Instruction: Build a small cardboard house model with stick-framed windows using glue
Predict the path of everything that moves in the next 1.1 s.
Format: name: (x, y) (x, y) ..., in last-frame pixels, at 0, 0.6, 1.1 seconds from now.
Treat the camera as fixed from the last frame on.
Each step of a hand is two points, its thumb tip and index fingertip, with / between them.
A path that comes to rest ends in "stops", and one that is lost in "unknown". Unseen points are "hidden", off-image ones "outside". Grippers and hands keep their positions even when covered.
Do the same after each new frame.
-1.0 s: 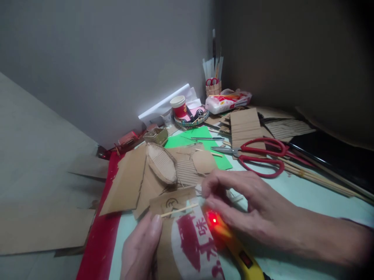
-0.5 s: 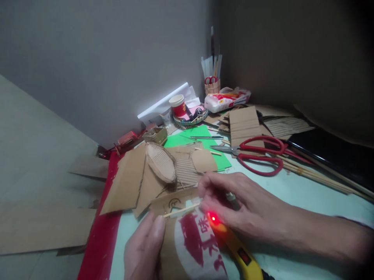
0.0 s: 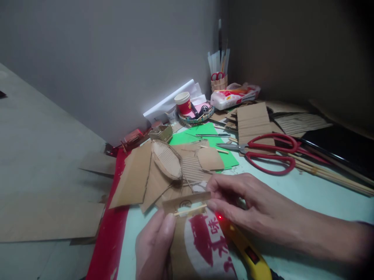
cardboard piece with red and white print: (199, 240) (202, 237) (207, 225)
medium wooden stick: (190, 210) (190, 208) (186, 198)
right hand: (205, 202)/(221, 210) (201, 202)/(216, 201) (201, 210)/(213, 213)

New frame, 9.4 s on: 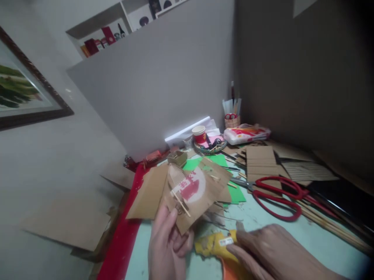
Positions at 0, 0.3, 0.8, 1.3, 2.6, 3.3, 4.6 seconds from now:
cardboard piece with red and white print: (196, 193) (218, 184) (223, 169) (222, 174) (236, 218) (235, 218) (242, 218)
yellow hot glue gun: (225, 247) outside stops
medium wooden stick: (182, 205) (208, 195) (214, 183) (215, 188) (226, 225) (231, 226) (236, 238)
short wooden stick: hidden hidden hidden hidden (235, 223) (231, 231) (235, 232)
left hand: (184, 205)/(173, 205) (210, 199)/(200, 197) (212, 191)/(228, 191) (219, 197)/(218, 189) (222, 222)/(219, 203) (236, 229)/(229, 208) (235, 224)/(223, 213)
right hand: (228, 245)/(243, 272) (229, 244)/(227, 260) (237, 216)/(226, 216) (226, 218)/(222, 223) (252, 225)/(238, 224) (255, 238)/(240, 237) (252, 231)/(236, 237)

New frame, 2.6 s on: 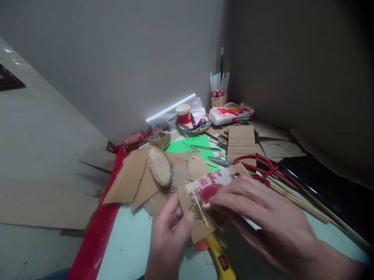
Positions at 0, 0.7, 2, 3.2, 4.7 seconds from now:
cardboard piece with red and white print: (209, 198) (208, 199) (215, 198) (211, 201) (209, 214)
medium wooden stick: (199, 206) (203, 207) (206, 219) (185, 206) (177, 204)
short wooden stick: (206, 205) (203, 213) (206, 215) (186, 203) (174, 210)
left hand: (195, 204)/(195, 185) (208, 210)/(204, 189) (207, 206)/(197, 195) (181, 198)/(179, 181) (188, 197)/(179, 186)
right hand: (224, 205)/(209, 207) (225, 217)/(210, 219) (222, 212)/(207, 219) (246, 170)/(245, 148) (225, 202)/(218, 168)

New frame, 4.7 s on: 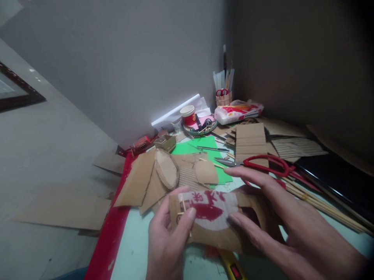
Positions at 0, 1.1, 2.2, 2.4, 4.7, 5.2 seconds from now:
cardboard piece with red and white print: (217, 219) (216, 216) (213, 217) (213, 217) (209, 192) (198, 195)
medium wooden stick: (185, 208) (184, 214) (182, 213) (183, 213) (185, 165) (176, 169)
short wooden stick: (182, 214) (187, 210) (185, 211) (186, 211) (189, 162) (179, 167)
left hand: (195, 202)/(186, 189) (181, 199)/(182, 181) (187, 202)/(172, 184) (187, 202)/(172, 183) unknown
right hand: (235, 207)/(225, 170) (233, 199)/(224, 171) (228, 202)/(219, 174) (228, 202)/(219, 173) (224, 202)/(227, 177) unknown

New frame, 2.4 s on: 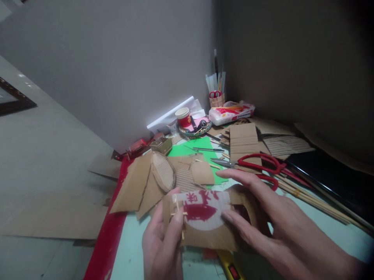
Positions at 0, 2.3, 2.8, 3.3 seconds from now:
cardboard piece with red and white print: (209, 218) (203, 194) (194, 197) (185, 199)
medium wooden stick: (179, 216) (179, 168) (171, 172) (163, 176)
short wooden stick: (182, 214) (183, 165) (174, 170) (166, 174)
right hand: (223, 202)/(213, 174) (218, 203)/(221, 177) unknown

